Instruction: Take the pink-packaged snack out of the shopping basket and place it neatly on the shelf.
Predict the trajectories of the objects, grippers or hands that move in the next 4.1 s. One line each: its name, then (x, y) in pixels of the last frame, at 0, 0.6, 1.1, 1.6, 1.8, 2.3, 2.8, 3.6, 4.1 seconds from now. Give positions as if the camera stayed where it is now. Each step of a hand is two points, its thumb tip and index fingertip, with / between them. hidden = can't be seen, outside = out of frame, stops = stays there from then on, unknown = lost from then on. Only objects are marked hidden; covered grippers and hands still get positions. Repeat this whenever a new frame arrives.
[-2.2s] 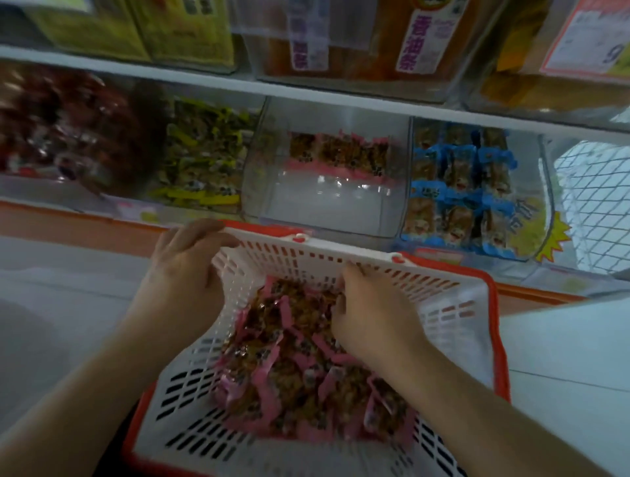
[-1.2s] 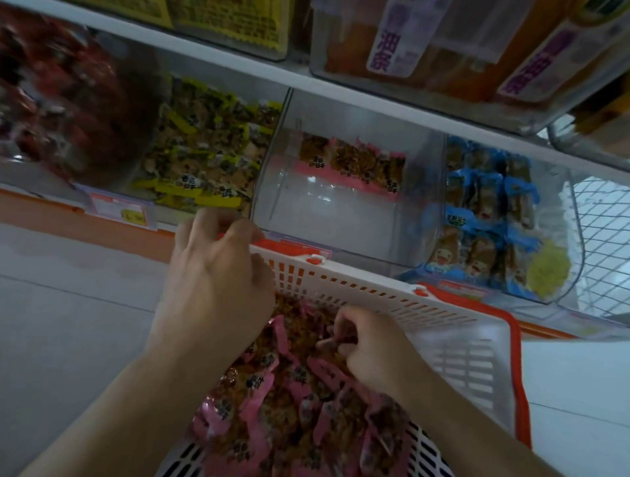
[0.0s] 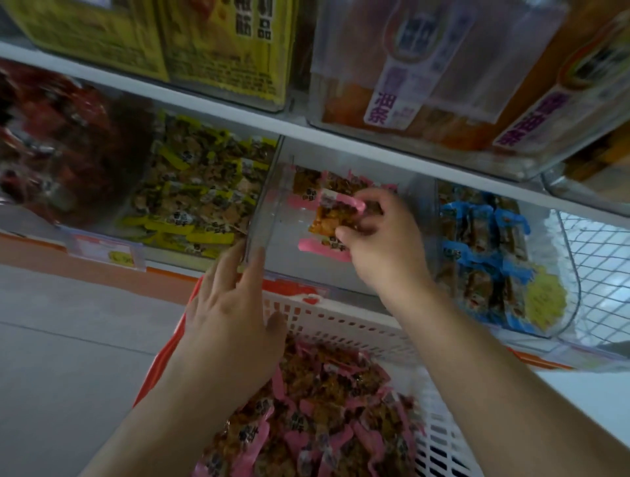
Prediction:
pink snack packet: (332, 224) (294, 207) stops
pink snack packet: hidden hidden hidden hidden (293, 371) (342, 350) (344, 343) (336, 207) (321, 210)
left hand: (283, 304)/(259, 232) (281, 302)/(256, 239) (213, 300)/(213, 251) (173, 346)/(175, 348) (175, 329)/(176, 334) (336, 375)/(329, 365) (323, 299)/(322, 283) (294, 309)/(280, 244) (287, 311)/(284, 264)
right hand: (336, 227)/(351, 196) (308, 210)/(306, 196) (334, 237)/(328, 229) (272, 399)/(279, 361) (291, 381)/(281, 372) (349, 354)/(337, 332) (345, 352)/(358, 315) (326, 212)/(337, 184) (329, 214)/(323, 183)

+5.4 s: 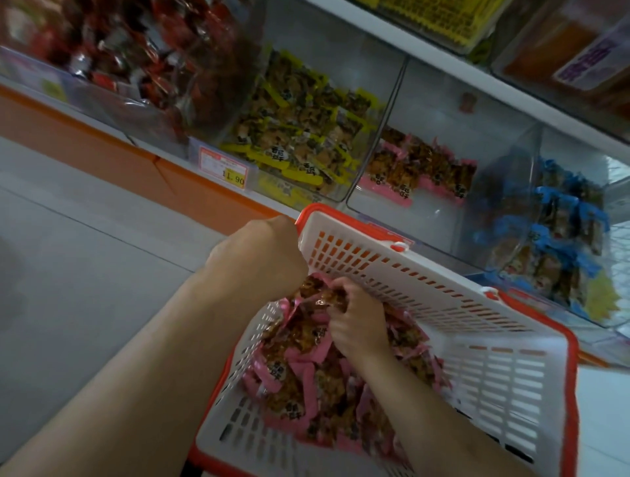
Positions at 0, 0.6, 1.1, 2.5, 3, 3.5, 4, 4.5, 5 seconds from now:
pink snack packet: (333, 298) (432, 350) (441, 287) (420, 184) (421, 192) stops
pink snack packet: hidden hidden hidden hidden hidden hidden (412, 293) (432, 267) (466, 211)
left hand: (289, 252)/(289, 247) (424, 285)/(445, 281) (453, 261)/(447, 232) (388, 250)/(386, 191) (332, 216)/(337, 187) (287, 253)/(288, 244) (383, 243)/(393, 249) (429, 263)/(430, 225) (464, 219)/(497, 183)
right hand: (330, 303)/(326, 292) (467, 343)/(449, 317) (471, 290)/(478, 255) (429, 188)/(434, 175) (449, 219)/(453, 205) (316, 305)/(317, 281) (415, 294)/(409, 273) (465, 305)/(460, 267) (482, 297)/(496, 243)

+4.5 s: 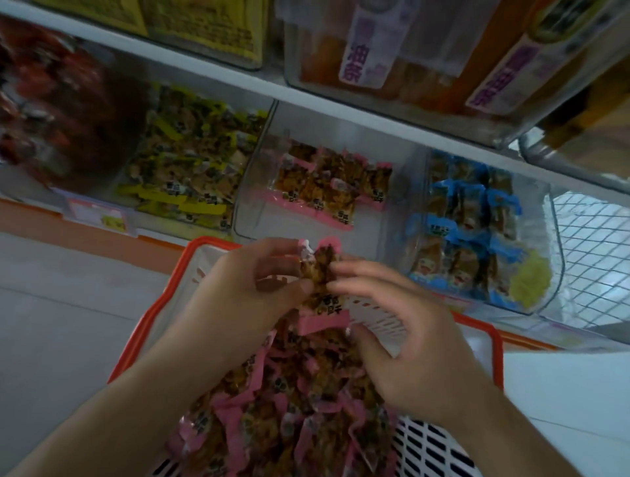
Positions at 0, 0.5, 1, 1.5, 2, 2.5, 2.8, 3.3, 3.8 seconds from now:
pink snack packet: (321, 285) (353, 219) (367, 205) stops
pink snack packet: hidden hidden hidden hidden hidden hidden (273, 359) (324, 306) (285, 202)
left hand: (309, 283)/(306, 242) (348, 230)/(366, 188) (364, 198)/(369, 195) (370, 197)/(379, 192) (184, 343)/(168, 293) (166, 310)/(163, 314) (213, 265)/(231, 252) (311, 290)/(314, 252) (269, 283)/(238, 207)
right hand: (351, 323)/(331, 285) (381, 308)/(389, 248) (381, 302)/(385, 253) (383, 304)/(385, 261) (315, 343)/(300, 326) (229, 386)/(231, 356) (251, 360)/(267, 321) (323, 322)/(339, 280) (283, 202)/(291, 183)

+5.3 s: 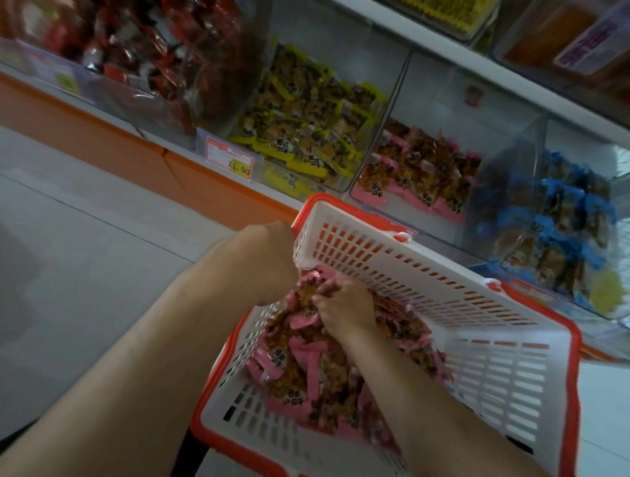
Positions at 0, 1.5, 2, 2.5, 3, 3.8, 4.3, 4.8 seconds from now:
pink snack packet: (309, 300) (438, 186) (401, 188) stops
pink snack packet: hidden hidden hidden hidden (311, 289) (441, 253) (447, 236) (463, 192)
left hand: (277, 259)/(284, 252) (397, 243)/(394, 178) (392, 246)/(384, 179) (313, 217)/(309, 190) (289, 251)/(284, 244) (422, 238)/(417, 247) (420, 244)/(438, 187) (458, 203)/(470, 174)
right hand: (316, 302)/(317, 303) (435, 191)/(458, 166) (408, 191)/(412, 168) (428, 212)/(429, 207) (317, 299)/(323, 291) (465, 270)/(459, 239) (504, 262)/(501, 232) (518, 269)/(529, 228)

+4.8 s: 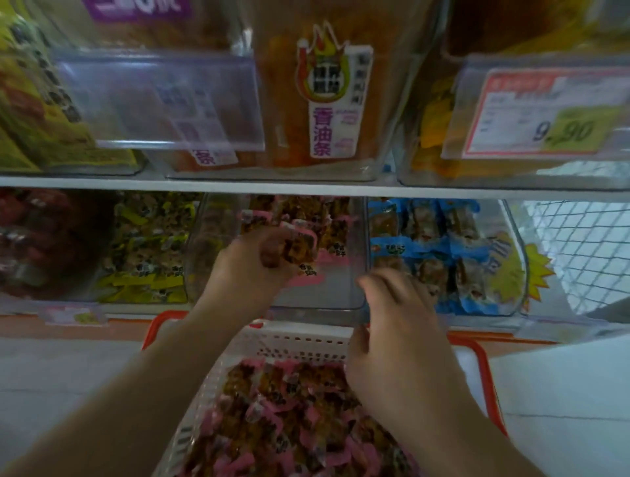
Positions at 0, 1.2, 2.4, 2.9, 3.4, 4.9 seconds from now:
pink snack packet: hidden hidden (245, 360) (290, 284) (337, 257) (331, 264)
left hand: (297, 266)/(296, 234) (173, 366)/(172, 329) (246, 358)/(239, 323) (290, 306)/(287, 251) (331, 260)/(339, 238) (138, 375)/(138, 356)
right hand: (352, 321)/(352, 271) (333, 382)/(319, 388) (269, 393)/(248, 386) (322, 349)/(337, 275) (322, 348)/(338, 278) (292, 397)/(280, 374)

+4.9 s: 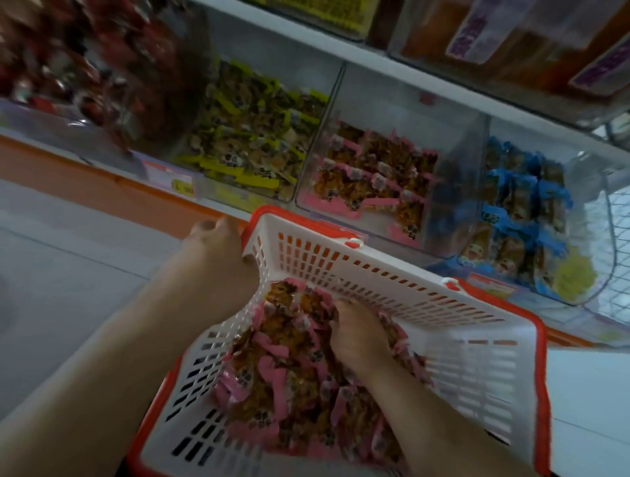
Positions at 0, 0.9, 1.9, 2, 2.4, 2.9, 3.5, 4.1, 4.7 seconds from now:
pink snack packet: hidden (382, 277) (322, 203) stops
pink snack packet: hidden hidden hidden hidden hidden (301, 311) (388, 282) (392, 243) (354, 208)
left hand: (243, 253)/(238, 237) (372, 244)/(377, 217) (312, 245)/(317, 194) (290, 225)/(302, 197) (230, 266)/(226, 258) (231, 216)/(239, 220) (358, 299)/(379, 251) (404, 272)/(398, 235) (334, 245)/(319, 185)
right hand: (337, 321)/(327, 299) (380, 280)/(394, 248) (332, 194)/(326, 184) (345, 177)/(339, 169) (286, 327)/(303, 295) (304, 299)/(313, 305) (421, 248)/(418, 269) (390, 269)/(416, 236) (353, 222)/(358, 195)

